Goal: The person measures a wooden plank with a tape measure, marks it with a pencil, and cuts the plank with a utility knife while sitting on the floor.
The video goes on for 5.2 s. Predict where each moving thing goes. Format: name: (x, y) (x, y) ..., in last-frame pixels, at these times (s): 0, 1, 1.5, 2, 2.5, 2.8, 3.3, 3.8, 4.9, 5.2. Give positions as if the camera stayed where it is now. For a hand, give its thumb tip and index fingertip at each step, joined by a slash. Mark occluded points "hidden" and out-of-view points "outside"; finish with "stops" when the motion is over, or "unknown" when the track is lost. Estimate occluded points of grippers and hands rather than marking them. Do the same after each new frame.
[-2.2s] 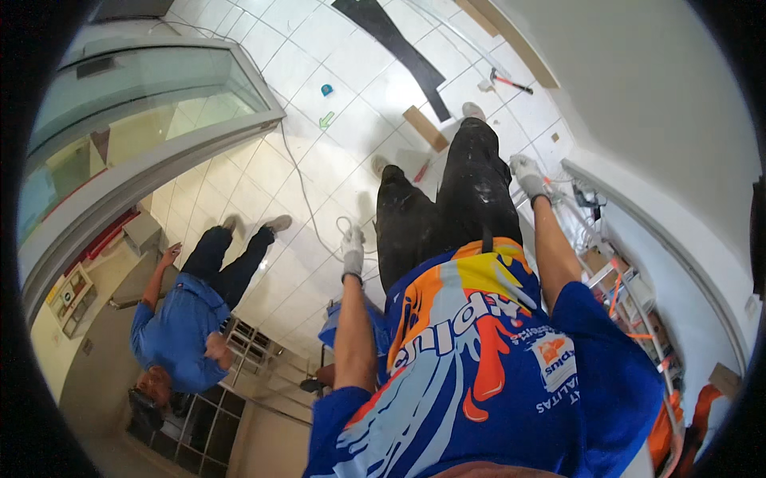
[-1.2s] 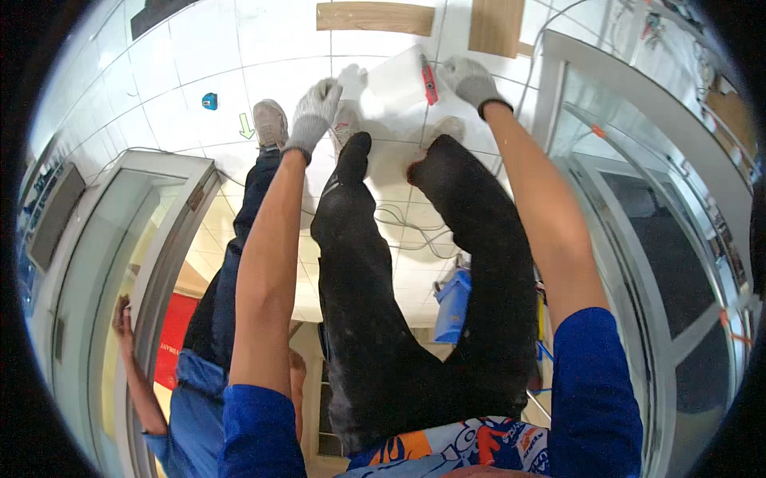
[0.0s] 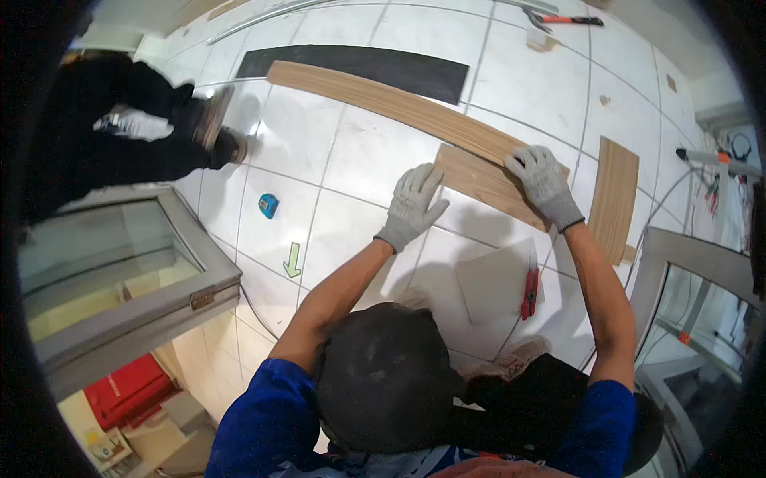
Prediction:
long wood-grain plank with black backing: (419, 111) (372, 188) (360, 187) (380, 178) stops
short wood-grain plank offcut: (491, 186) (491, 186) (491, 186) (491, 186) (491, 186) (490, 183) (526, 161) stops
blue tape measure: (268, 206) (268, 206) (268, 206) (268, 206) (276, 207) (307, 217) (394, 206) (461, 234) (511, 254) (492, 252)
left hand: (447, 204)/(439, 171) (286, 165)/(306, 155) (295, 213)/(286, 207) (278, 221)/(252, 217) (289, 206)/(271, 193) (323, 216)/(306, 200) (410, 207)/(401, 193) (443, 230)/(460, 239) (274, 173)/(277, 172) (253, 172)/(254, 170)
right hand: (521, 176)/(513, 161) (454, 244)/(443, 232) (473, 250)/(468, 221) (490, 296)/(477, 268) (511, 255)/(515, 227) (539, 225)/(538, 192) (532, 222)/(545, 186) (460, 235)/(467, 213) (514, 256)/(500, 232) (496, 257)/(480, 236)

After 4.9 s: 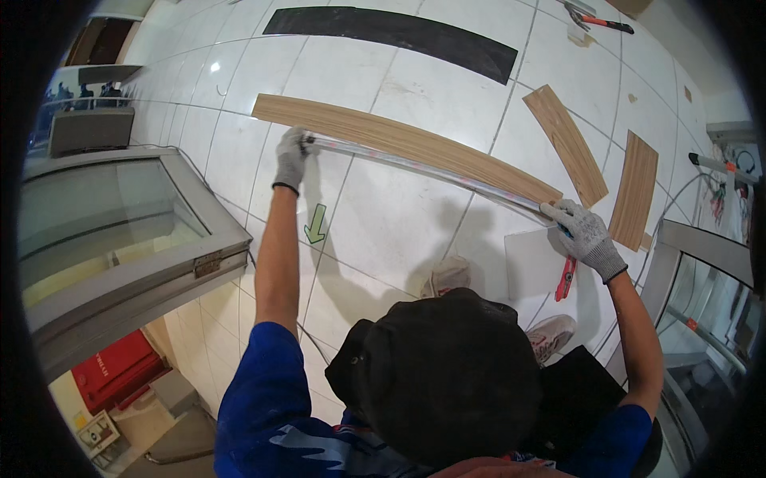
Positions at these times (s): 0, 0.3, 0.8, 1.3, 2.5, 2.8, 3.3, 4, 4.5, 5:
blue tape measure: (563, 223) (544, 219) (454, 168) (460, 171) (414, 143) (381, 130) (459, 156) (543, 194) stops
left hand: (305, 126)/(308, 126) (282, 123)/(281, 123) (351, 131)/(326, 118) (359, 132)/(333, 118) (362, 130)/(349, 116) (361, 131)/(353, 115) (363, 129)/(352, 117) (363, 127)/(352, 114) (415, 138)/(414, 114) (421, 141)/(418, 115)
right hand: (558, 229)/(547, 204) (541, 229)/(526, 206) (460, 171)/(445, 153) (466, 176)/(454, 159) (508, 196)/(508, 168) (402, 152)/(401, 122) (447, 163)/(440, 150) (530, 194)/(529, 183) (527, 198)/(530, 185) (520, 194)/(527, 186)

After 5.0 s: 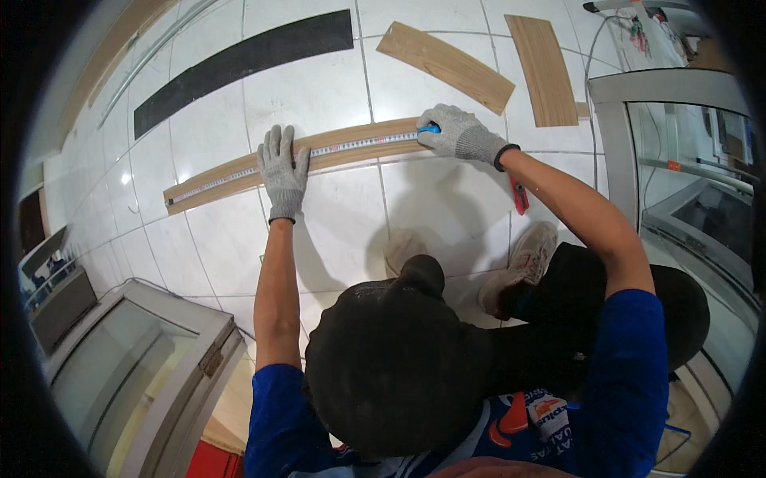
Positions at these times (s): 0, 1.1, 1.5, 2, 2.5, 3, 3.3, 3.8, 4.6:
red utility knife: (518, 194) (518, 190) (515, 159) (441, 131) (423, 142) (406, 153) (397, 159) (346, 162) (343, 163)
left hand: (307, 148)/(290, 128) (421, 149)/(417, 123) (422, 150)/(416, 122) (405, 149)/(403, 121) (350, 147)/(365, 127) (412, 145)/(440, 114) (418, 141)/(443, 103) (420, 141)/(435, 100) unknown
right hand: (423, 140)/(427, 128) (508, 164)/(520, 136) (513, 163)/(521, 155) (426, 135)/(428, 119) (428, 144)/(429, 127) (425, 143)/(436, 126) (392, 168)/(394, 159) (341, 175)/(347, 166) (339, 178)/(347, 173)

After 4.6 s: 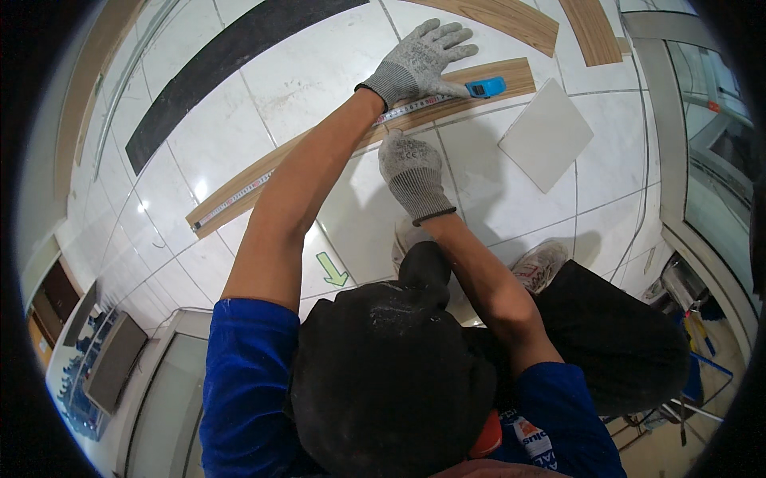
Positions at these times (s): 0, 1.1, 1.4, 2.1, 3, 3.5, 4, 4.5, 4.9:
short wood-grain plank offcut: (493, 12) (493, 12) (493, 12) (493, 12) (493, 12) (493, 12) (493, 12) (485, 1) (510, 5)
blue tape measure: hidden (484, 84) (483, 81) (486, 78) (346, 169) (253, 218) (200, 199) (270, 139) (258, 148)
red utility knife: (389, 134) (391, 140) (395, 139) (447, 121) (471, 107) (484, 100) (569, 99) (561, 59) (585, 81)
right hand: (387, 151)/(394, 144) (385, 153)/(387, 153) (389, 155)/(393, 155) (434, 129)/(446, 124) (351, 184)/(356, 158) (467, 99)/(473, 90) (554, 97)/(567, 86) (532, 37)/(541, 2) (555, 39)/(564, 34)

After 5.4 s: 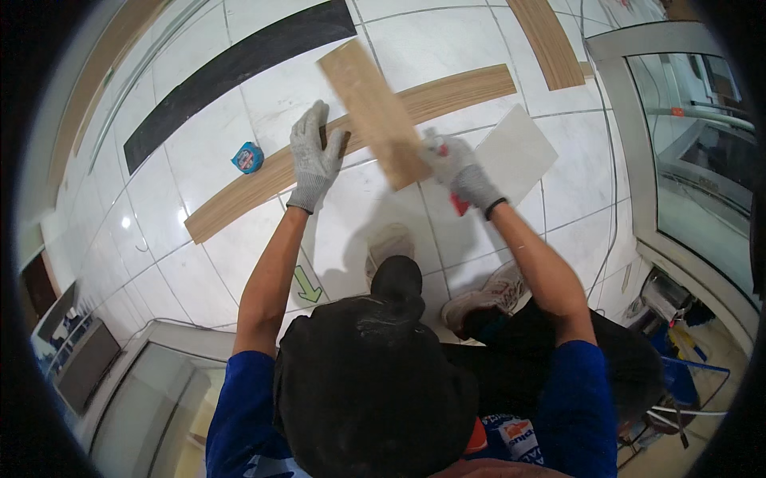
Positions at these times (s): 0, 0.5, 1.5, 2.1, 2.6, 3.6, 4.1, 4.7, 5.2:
short wood-grain plank offcut: (375, 115) (361, 127) (367, 126) (372, 126) (368, 127) (368, 129) (361, 125) (360, 122) (363, 119)
red utility knife: (452, 185) hidden hidden hidden hidden hidden (445, 180) (392, 110) (388, 110)
left hand: (348, 134)/(327, 105) (358, 93)/(325, 65) (368, 96)/(340, 62) (366, 96)/(338, 63) (367, 95)/(339, 63) (370, 96)/(343, 63) (376, 126)/(352, 87) (385, 148)/(367, 103) (384, 150)/(367, 102)
right hand: (424, 149)/(432, 153) (388, 180)/(404, 149) (398, 193)/(408, 158) (398, 194)/(409, 159) (397, 194)/(407, 163) (399, 193)/(408, 162) (423, 162)/(436, 163) (396, 124)/(404, 121) (382, 126)/(391, 120)

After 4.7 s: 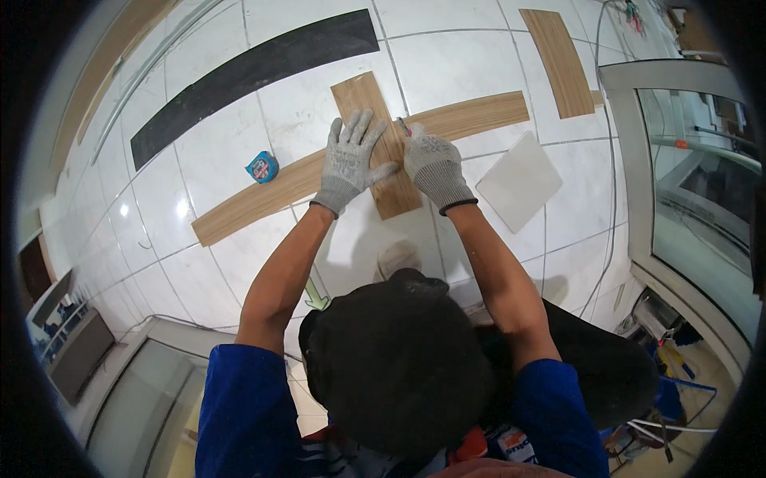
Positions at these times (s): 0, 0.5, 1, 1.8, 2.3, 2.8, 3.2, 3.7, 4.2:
red utility knife: (406, 130) (401, 130) (398, 135) (394, 136) (392, 138) (414, 174) (397, 134) hidden hidden
left hand: (396, 167)/(381, 121) (395, 169)/(381, 121) (391, 168)/(378, 122) (384, 173)/(376, 118) (386, 166)/(376, 114) (390, 170)/(375, 109) (389, 169)/(375, 109) (384, 177)/(384, 138) (389, 192)/(384, 141)
right hand: (409, 144)/(416, 141) (395, 145)/(403, 140) (393, 151)/(402, 144) (391, 153)/(402, 146) (389, 158)/(402, 150) (412, 199)/(419, 191) (395, 150)/(402, 141) (391, 150)/(404, 142) (389, 151)/(399, 150)

